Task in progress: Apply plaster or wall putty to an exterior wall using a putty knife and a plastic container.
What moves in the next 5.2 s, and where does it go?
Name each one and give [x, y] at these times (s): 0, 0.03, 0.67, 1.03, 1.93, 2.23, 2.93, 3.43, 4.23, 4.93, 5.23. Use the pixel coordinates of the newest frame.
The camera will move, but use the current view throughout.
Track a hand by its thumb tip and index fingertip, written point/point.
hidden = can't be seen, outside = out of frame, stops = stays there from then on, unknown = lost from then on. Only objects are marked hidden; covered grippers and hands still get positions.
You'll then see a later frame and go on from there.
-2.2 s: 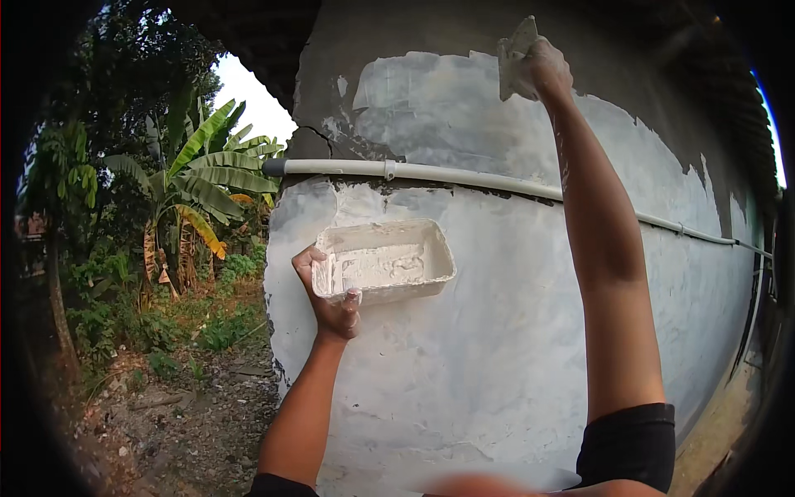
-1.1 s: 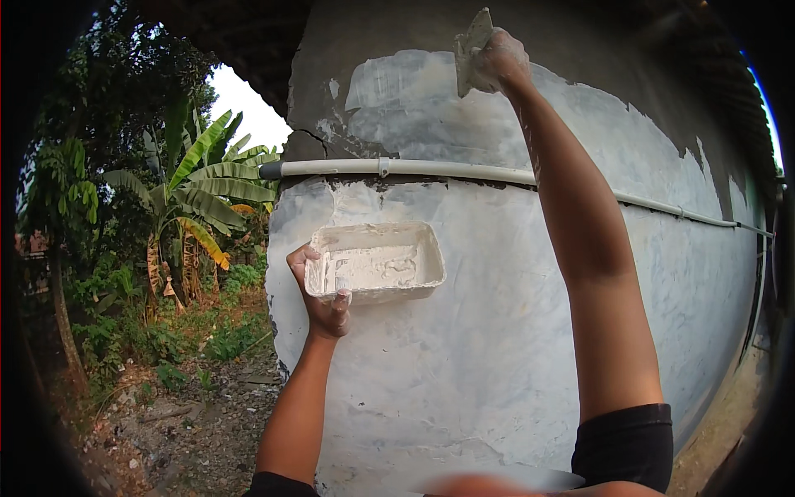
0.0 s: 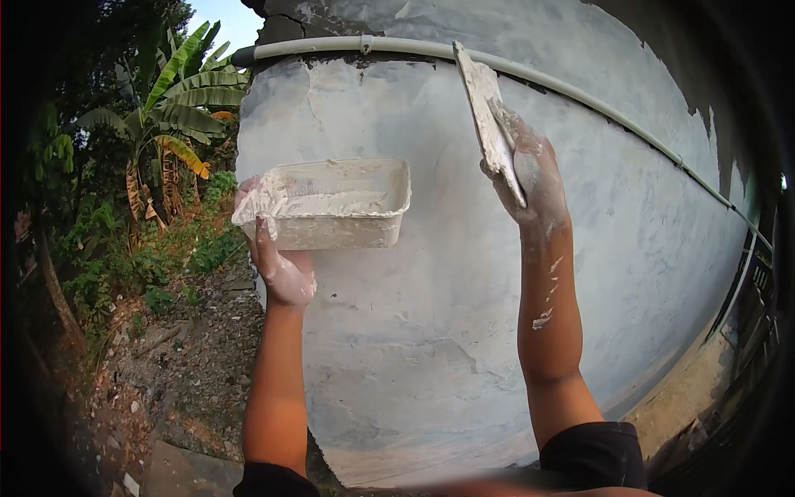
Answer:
rectangular plastic putty container: [325, 205] [324, 222] [313, 360] [331, 376] [348, 385] [359, 387] [385, 406] [374, 431] [319, 395] [312, 379] [316, 382]
flat plaster-covered putty scraper: [488, 122] [478, 154] [393, 374] [387, 390] [389, 394] [400, 390] [403, 382] [390, 380] [405, 371] [400, 392] [391, 392]
left hand: [265, 210]/[268, 175] [255, 231]/[262, 192] [305, 375]/[265, 317] [329, 386]/[295, 341] [357, 401]/[313, 365] [365, 411]/[321, 363] [390, 438]/[353, 388] [364, 459]/[334, 405] [269, 393]/[281, 363] [270, 400]/[265, 360] [278, 402]/[260, 363]
right hand: [520, 95]/[502, 84] [505, 139]/[481, 126] [400, 361]/[380, 368] [395, 379]/[375, 382] [397, 386]/[375, 383] [406, 382]/[384, 384] [406, 373]/[391, 383] [396, 371]/[382, 382] [412, 387]/[417, 379] [397, 401]/[396, 389] [392, 401]/[386, 388]

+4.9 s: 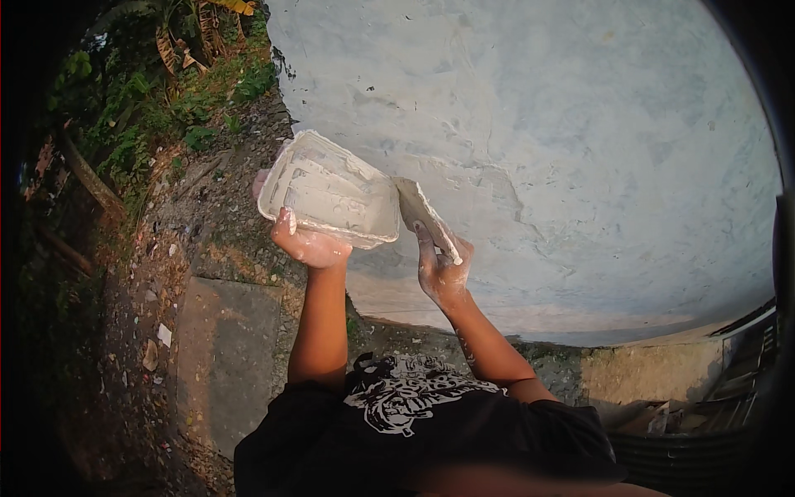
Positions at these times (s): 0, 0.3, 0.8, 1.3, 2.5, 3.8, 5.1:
rectangular plastic putty container: [329, 190] [331, 192] [326, 195] [353, 205] [375, 210] [421, 239] [402, 191]
flat plaster-covered putty scraper: [427, 219] [417, 216] [428, 208] [460, 218] [458, 209] [471, 228] [476, 177]
left hand: [276, 213]/[279, 169] [281, 215]/[270, 170] [265, 223]/[272, 171] [328, 235]/[292, 176] [364, 229]/[328, 177] [454, 283]/[415, 225] [401, 216]/[368, 152]
right hand: [422, 228]/[423, 214] [416, 227]/[413, 210] [428, 227]/[430, 215] [460, 222]/[457, 224] [457, 219]/[513, 192] [467, 235]/[467, 221] [481, 188]/[478, 166]

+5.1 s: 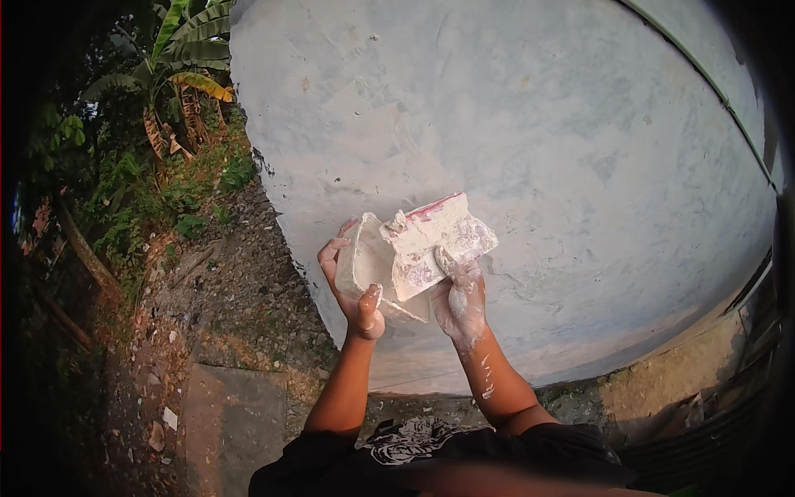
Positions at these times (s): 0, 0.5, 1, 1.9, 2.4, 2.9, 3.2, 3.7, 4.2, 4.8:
rectangular plastic putty container: [375, 267] [341, 127] [309, 76] [236, 112] [273, 70] [337, 31] [340, 28] [338, 31] [344, 37] [344, 39]
flat plaster-covered putty scraper: [440, 244] [455, 39] outside outside outside hidden hidden outside outside outside
left hand: [376, 288]/[343, 238] [299, 93]/[298, 62] [270, 49]/[258, 42] [198, 100]/[186, 92] [238, 66]/[216, 66] [313, 44]/[278, 41] [314, 40]/[281, 38] [314, 45]/[280, 40] [322, 49]/[286, 42] [324, 49]/[285, 42]
right hand: [444, 253]/[441, 234] [482, 55]/[464, 41] outside outside outside unknown

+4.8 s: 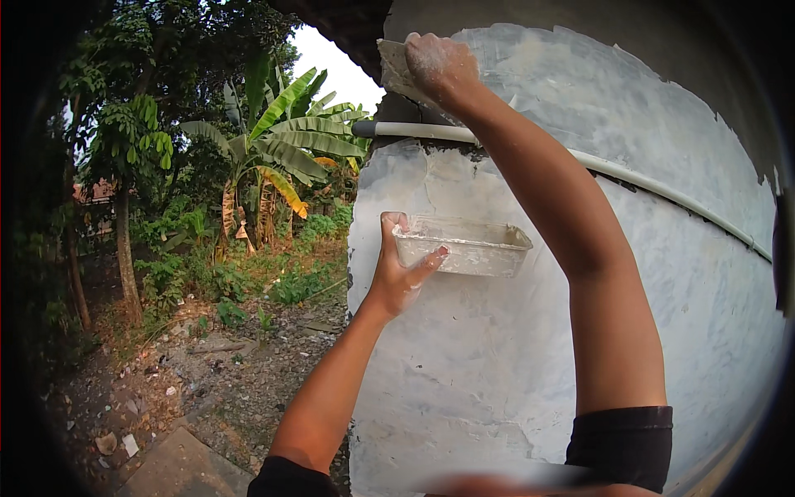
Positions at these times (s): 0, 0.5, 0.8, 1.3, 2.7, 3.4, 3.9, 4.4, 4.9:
flat plaster-covered putty scraper: [405, 72] [450, 35] [457, 71] [408, 70] [442, 76] [454, 75] [483, 101] [465, 88] [460, 96]
right hand: [426, 60]/[426, 53] [465, 20]/[469, 26] [472, 58]/[472, 43] [434, 63]/[435, 54] [454, 59]/[456, 49] [463, 70]/[469, 53] [490, 100]/[497, 80] [468, 87]/[480, 63] [472, 92]/[476, 73]

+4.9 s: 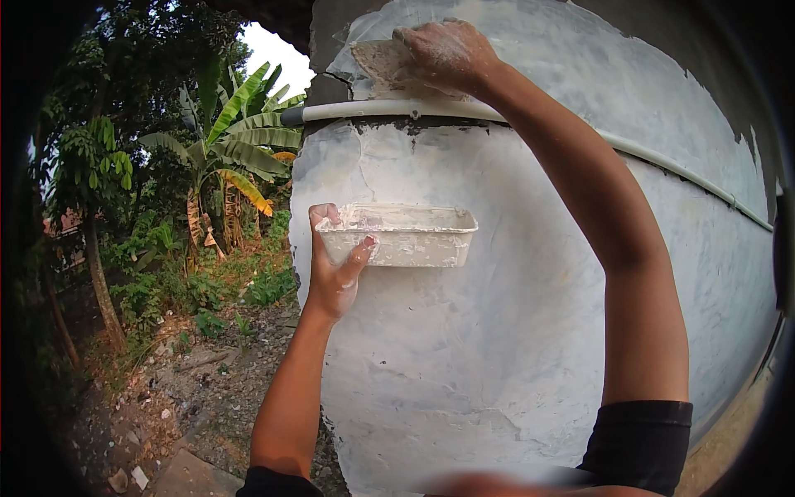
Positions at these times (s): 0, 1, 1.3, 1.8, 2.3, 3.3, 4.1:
rectangular plastic putty container: [397, 235] [402, 234] [401, 234] [401, 237] [392, 238] [394, 240] [313, 322]
flat plaster-covered putty scraper: [395, 68] [371, 61] [366, 36] [421, 7] [509, 47] [458, 28] [444, 149]
left hand: [372, 242]/[342, 220] [379, 240]/[346, 219] [378, 241]/[346, 220] [377, 244]/[345, 222] [364, 244]/[338, 221] [372, 245]/[343, 226] [247, 303]/[279, 269]
right hand: [407, 63]/[411, 42] [395, 37]/[397, 36] [386, 25]/[391, 19] outside [520, 39]/[536, 39] [482, 29]/[488, 23] [457, 144]/[476, 126]

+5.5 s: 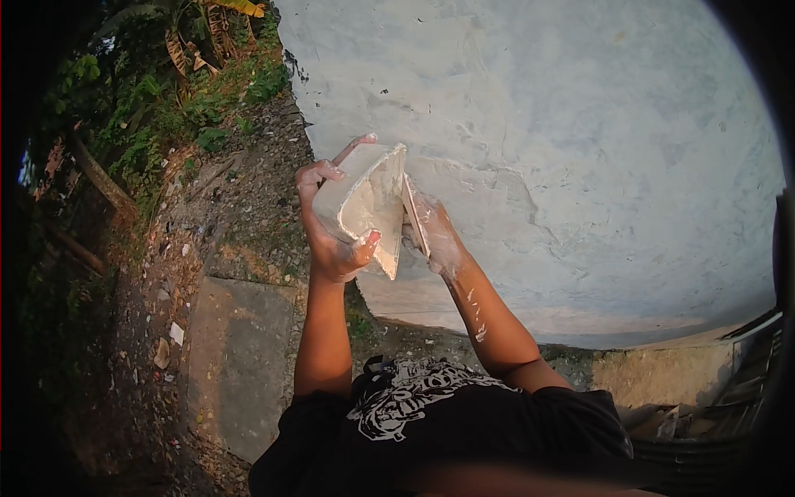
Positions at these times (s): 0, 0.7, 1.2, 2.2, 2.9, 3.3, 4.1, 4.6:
rectangular plastic putty container: [364, 205] [364, 238] [284, 250] [309, 228] [333, 167] [322, 35] [327, 45] [326, 47]
flat plaster-covered putty scraper: [416, 216] [395, 191] [379, 206] [352, 219] [364, 79] hidden hidden hidden
left hand: [386, 234]/[336, 169] [375, 269]/[327, 205] [276, 276]/[232, 228] [318, 242]/[280, 185] [309, 177]/[296, 132] [283, 18]/[298, 1] [311, 23]/[309, 5] [311, 25]/[301, 8]
right hand: [409, 188]/[394, 213] [400, 175]/[378, 189] [386, 195]/[389, 193] [387, 232]/[359, 217] [408, 89]/[382, 69] unknown

